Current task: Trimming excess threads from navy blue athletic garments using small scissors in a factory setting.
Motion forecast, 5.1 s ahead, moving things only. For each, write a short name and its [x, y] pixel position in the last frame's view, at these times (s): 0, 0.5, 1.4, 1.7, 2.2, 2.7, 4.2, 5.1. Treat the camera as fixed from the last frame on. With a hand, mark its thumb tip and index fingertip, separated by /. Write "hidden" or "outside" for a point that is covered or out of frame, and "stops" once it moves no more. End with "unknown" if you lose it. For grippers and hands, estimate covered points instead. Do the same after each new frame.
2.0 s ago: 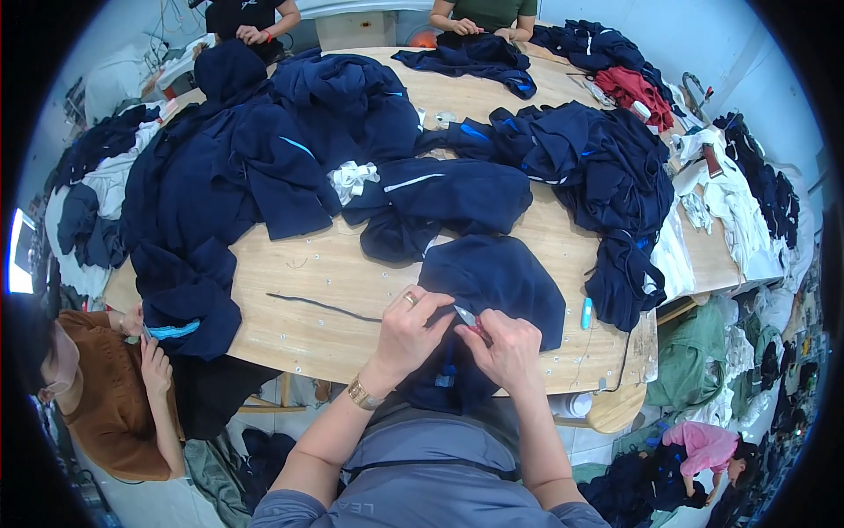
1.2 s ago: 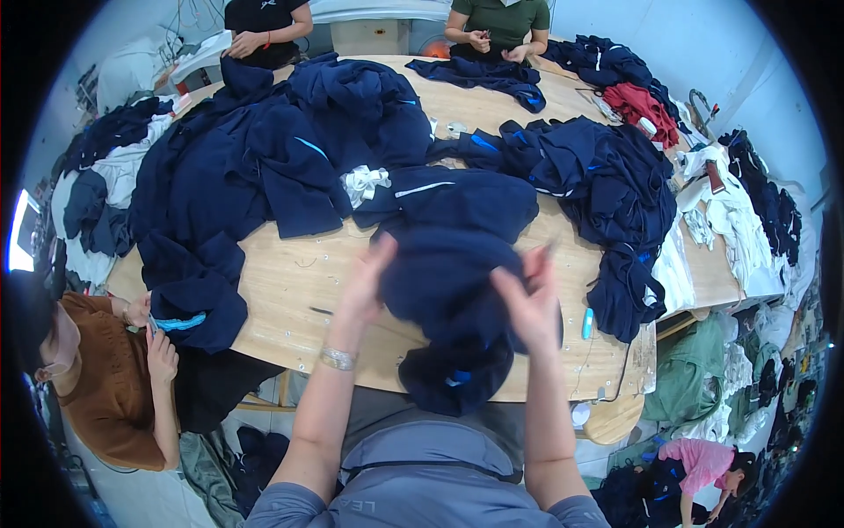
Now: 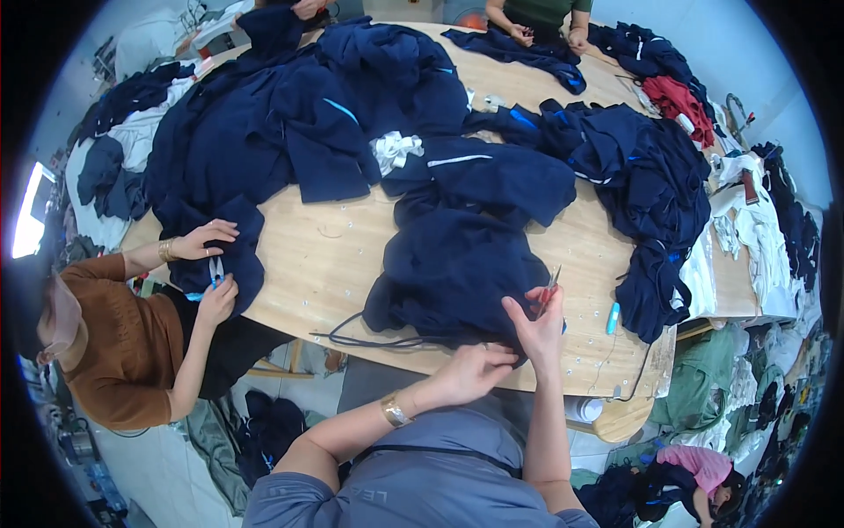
navy shorts with blue stripes and drawstring: [455, 277] [467, 287] [575, 297] [591, 284] [557, 145] [475, 294] [446, 308] [455, 292]
small red-handled thread snips: [549, 290] [540, 312] [743, 325] [776, 273] [791, 181] [663, 250] [572, 349] [520, 288]
left hand: [504, 366]/[512, 354] [391, 296]/[385, 283] [550, 298]/[531, 259] [464, 242]/[479, 211] [314, 19]/[333, 1] [341, 208]/[341, 197] [447, 314]/[450, 322] [461, 280]/[465, 283]
right hand: [504, 300]/[536, 296] [525, 329]/[539, 312] [687, 293]/[717, 312] [753, 255]/[771, 266] [765, 162]/[782, 170] [641, 266]/[656, 246] [554, 353]/[572, 340] [504, 285]/[506, 290]

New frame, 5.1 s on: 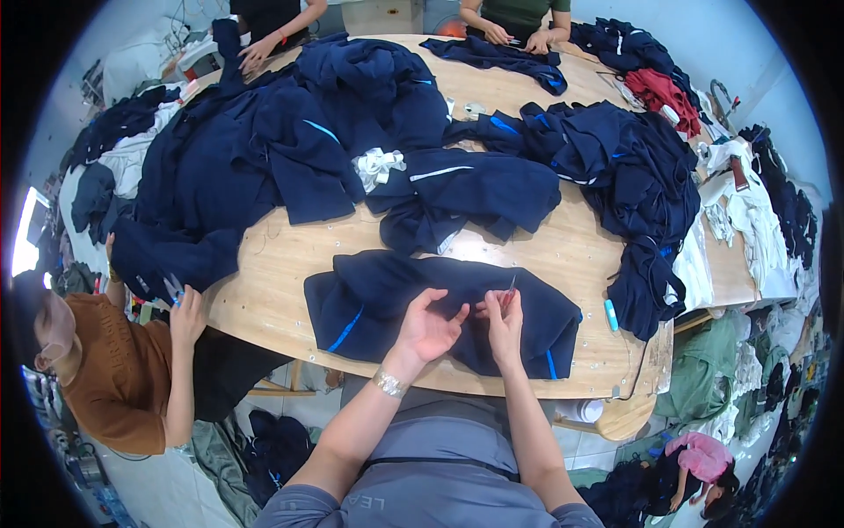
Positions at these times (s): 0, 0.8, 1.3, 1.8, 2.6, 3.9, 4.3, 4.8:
navy shorts with blue stripes and drawstring: [442, 304] [442, 310] [442, 310] [440, 311] [440, 313] [347, 224] [277, 63] [308, 76]
small red-handled thread snips: [508, 294] [476, 307] [476, 309] [477, 309] [581, 323] [597, 339] [543, 355] [545, 358]
left hand: [446, 291]/[452, 293] [451, 293]/[456, 297] [451, 298]/[454, 297] [432, 287]/[452, 292] [416, 346]/[413, 316] [301, 86]/[283, 56] [457, 40]/[443, 17] [501, 192]/[498, 180]
right hand: [490, 292]/[494, 297] [468, 314]/[486, 325] [468, 316]/[487, 326] [470, 316]/[489, 325] [557, 325]/[574, 325] [573, 316]/[583, 336] [532, 339]/[541, 352] [529, 342]/[539, 354]

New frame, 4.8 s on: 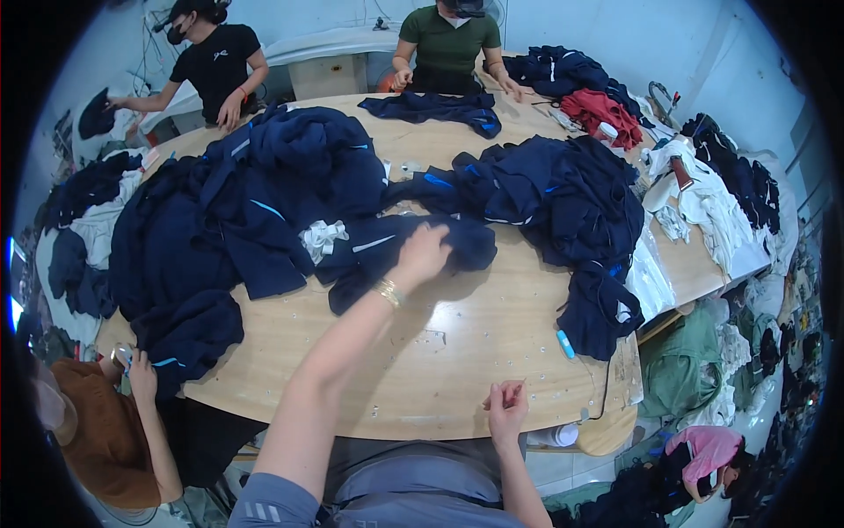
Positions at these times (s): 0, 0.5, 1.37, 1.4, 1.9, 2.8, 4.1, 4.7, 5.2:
navy shorts with white stripes: [409, 253] [531, 278] [413, 341] [412, 340] [413, 334] [377, 324] [376, 318] stops
small red-handled thread snips: [509, 399] [507, 385] [504, 359] [495, 361] [576, 287] [489, 383] [463, 367] [493, 386] [478, 364]
left hand: [447, 248]/[443, 236] [428, 187]/[444, 215] [326, 334]/[321, 325] [342, 335]/[336, 325] [287, 273]/[291, 258] [331, 407]/[315, 386] [412, 366]/[426, 354] [405, 349]/[422, 352] [420, 363]/[432, 362]
right hand: [491, 385]/[503, 395] [568, 324]/[573, 304] [470, 350]/[496, 350] [459, 358]/[487, 355] [554, 306]/[568, 289] [484, 398]/[486, 380] [436, 372]/[455, 375] [456, 413]/[484, 405] [443, 375]/[465, 380]

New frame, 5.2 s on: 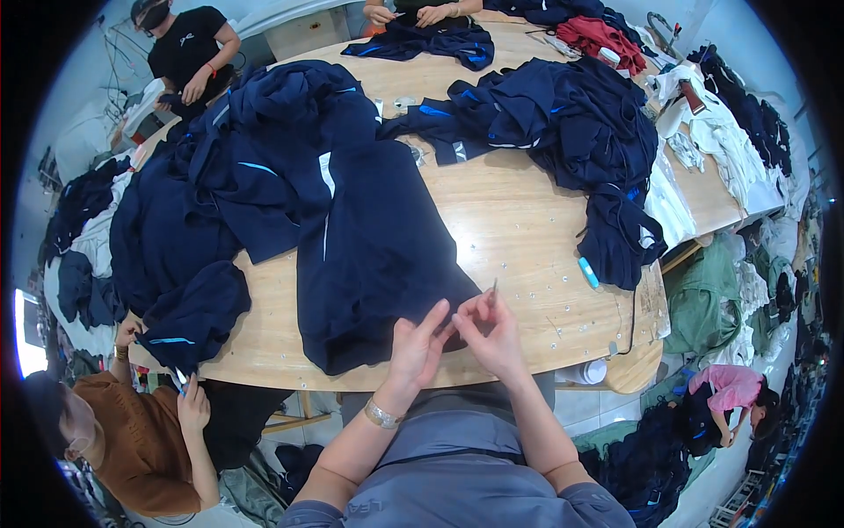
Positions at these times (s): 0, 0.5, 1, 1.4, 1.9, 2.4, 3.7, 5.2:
small red-handled thread snips: [492, 298] [468, 317] [465, 315] [466, 313] [473, 313] [466, 316] [467, 316] [459, 323]
left hand: [430, 304]/[443, 302] [420, 296]/[437, 292] [420, 300]/[434, 290] [425, 304]/[431, 298] [427, 302]/[430, 299] [424, 307]/[428, 297] [425, 305]/[428, 295] [420, 306]/[423, 320]

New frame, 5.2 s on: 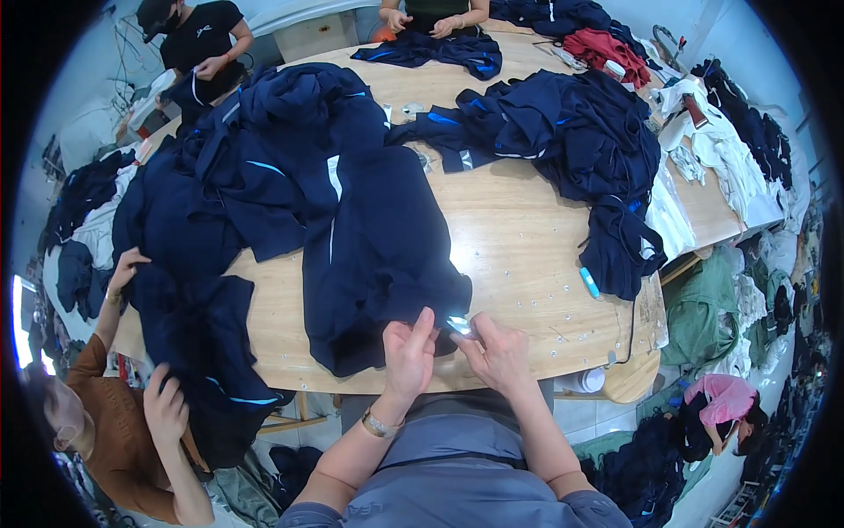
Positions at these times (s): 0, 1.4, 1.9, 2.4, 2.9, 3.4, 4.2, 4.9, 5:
small red-handled thread snips: [463, 327] [499, 291] [510, 302] [468, 322] [493, 342] [476, 334] [497, 322] [481, 328] [474, 327]
left hand: [426, 310]/[428, 323] [445, 319]/[444, 312] [425, 303]/[433, 299] [422, 319]/[437, 317] [422, 302]/[432, 292] [433, 311]/[437, 308] [423, 304]/[425, 295] stops
right hand: [458, 336]/[475, 334] [457, 313]/[480, 308] [490, 333]/[503, 325] [442, 332]/[466, 326] [460, 386]/[488, 365] [452, 323]/[465, 323] [452, 358]/[477, 344] [450, 350]/[468, 347] [456, 335]/[471, 334]

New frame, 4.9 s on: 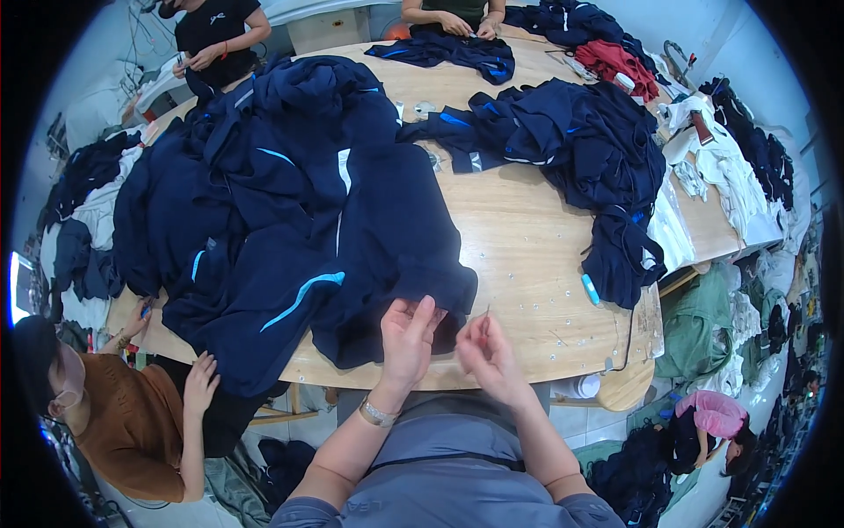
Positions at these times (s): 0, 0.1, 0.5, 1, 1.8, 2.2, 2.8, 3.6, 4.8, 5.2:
small red-handled thread snips: [485, 327] [478, 325] [459, 324] [487, 311] [470, 313] [469, 326] [465, 318] [459, 321] [497, 331] [489, 315]
left hand: [429, 299]/[430, 291] [428, 300]/[430, 291] [428, 307]/[427, 296] [429, 311]/[427, 297] [432, 306]/[438, 295] [432, 309]/[436, 299] [416, 299]/[427, 297] [418, 300]/[428, 297] [432, 312]/[440, 307] [426, 308]/[431, 301]
right hand: [454, 348]/[471, 345] [460, 333]/[475, 333] [452, 335]/[472, 333] [462, 324]/[477, 327] [468, 311]/[467, 300] [460, 324]/[465, 308] [453, 328]/[474, 327] [452, 329]/[472, 328] [470, 307]/[471, 303] [471, 296]/[471, 290]

